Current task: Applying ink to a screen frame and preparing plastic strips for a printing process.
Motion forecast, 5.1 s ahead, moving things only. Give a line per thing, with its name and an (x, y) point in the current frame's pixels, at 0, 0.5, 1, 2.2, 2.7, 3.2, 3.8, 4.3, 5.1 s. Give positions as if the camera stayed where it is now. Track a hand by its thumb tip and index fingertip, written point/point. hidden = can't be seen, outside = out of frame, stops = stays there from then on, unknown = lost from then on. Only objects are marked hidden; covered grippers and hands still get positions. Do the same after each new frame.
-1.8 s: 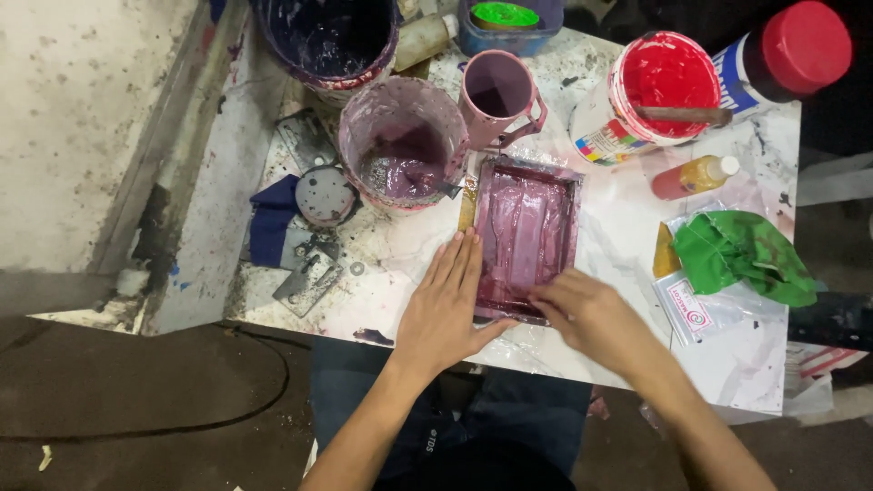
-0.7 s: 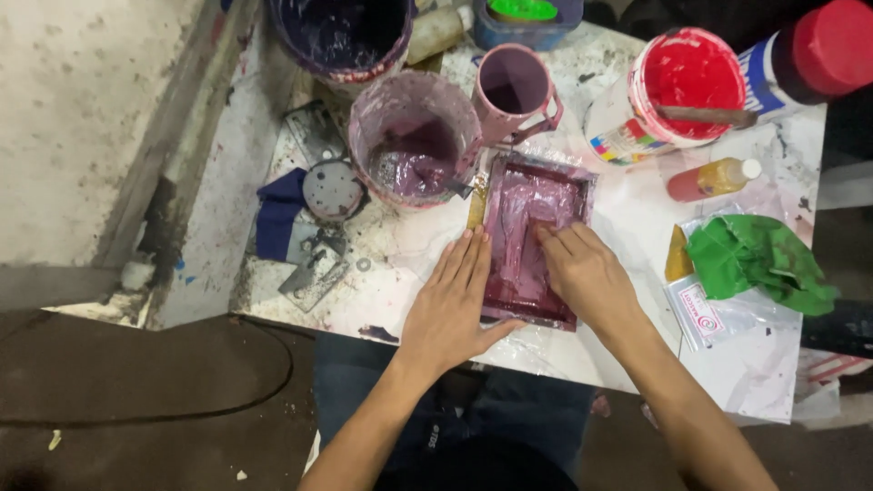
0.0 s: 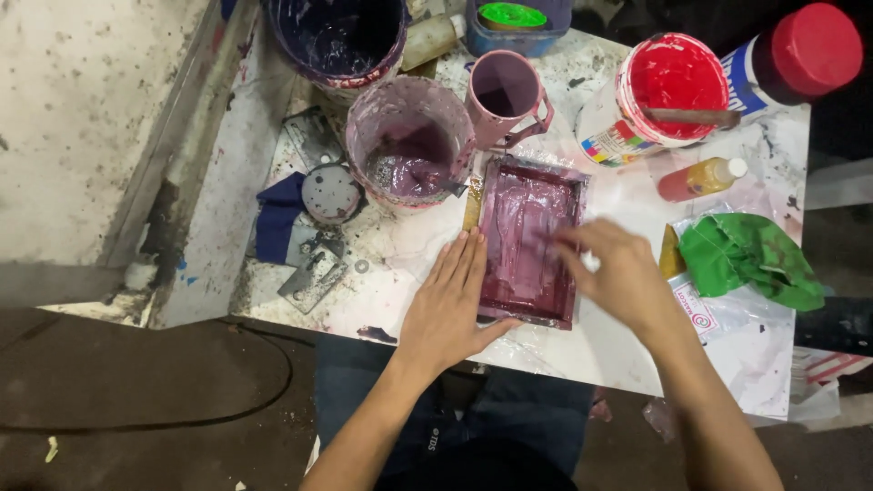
small orange squeegee: (548, 239) (531, 254) (562, 246) (558, 196) (560, 187) (537, 268) (526, 212) (560, 192) (538, 235)
right hand: (558, 251)/(555, 240) (536, 274)/(532, 276) (566, 256)/(570, 243) (567, 209)/(570, 196) (572, 206)/(581, 202) (541, 274)/(540, 260) (531, 220)/(533, 200) (560, 200)/(561, 185) (541, 256)/(532, 249)

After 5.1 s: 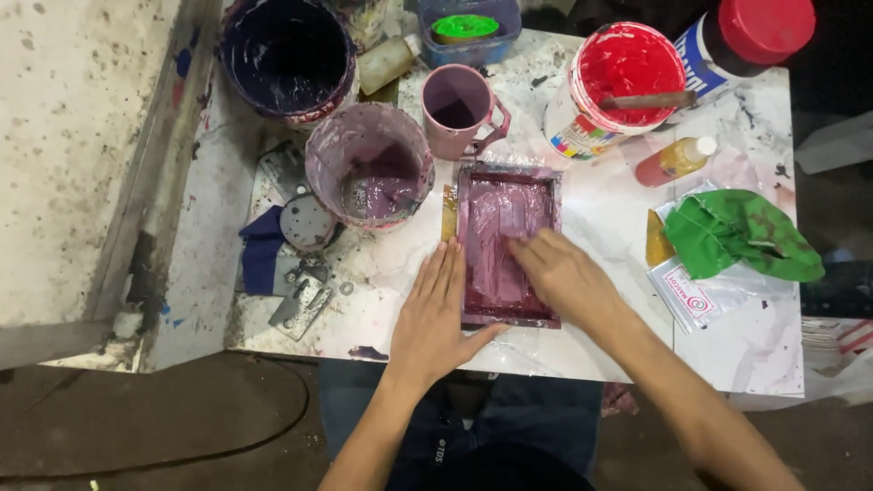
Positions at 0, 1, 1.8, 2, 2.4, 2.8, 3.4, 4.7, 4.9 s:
small orange squeegee: (514, 237) (520, 191) (524, 188) (510, 194) (513, 267) (555, 267) (557, 223) (530, 278) (533, 238)
right hand: (520, 258)/(512, 252) (532, 205)/(534, 190) (531, 199)/(533, 187) (509, 211)/(504, 208) (515, 281)/(513, 284) (561, 282)/(567, 267) (561, 234)/(570, 220) (536, 283)/(532, 277) (536, 248)/(530, 239)

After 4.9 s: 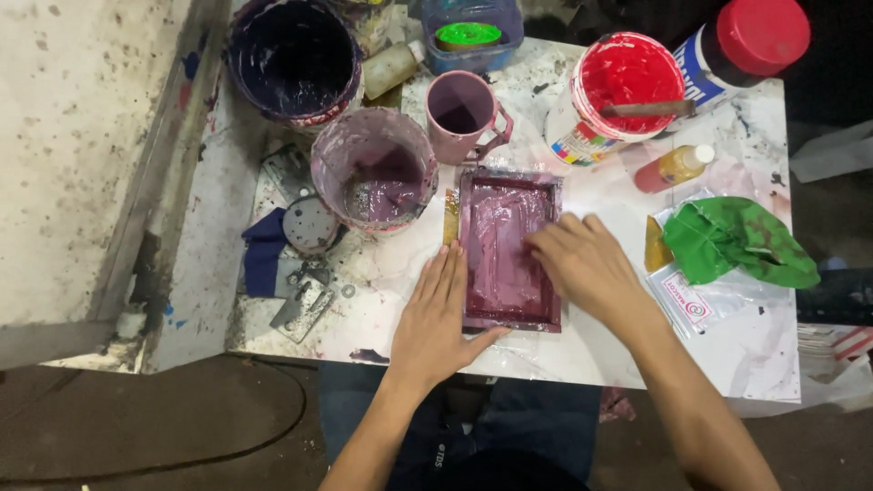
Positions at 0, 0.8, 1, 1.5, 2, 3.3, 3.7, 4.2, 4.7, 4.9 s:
small orange squeegee: (532, 243) (535, 195) (519, 240) (507, 213) (526, 195) (538, 209) (549, 206) (561, 218) stops
right hand: (535, 253)/(530, 244) (550, 208)/(551, 196) (528, 251)/(527, 236) (503, 223)/(503, 213) (535, 206)/(539, 193) (546, 222)/(527, 208) (558, 208)/(558, 194) (560, 306)/(563, 290) stops

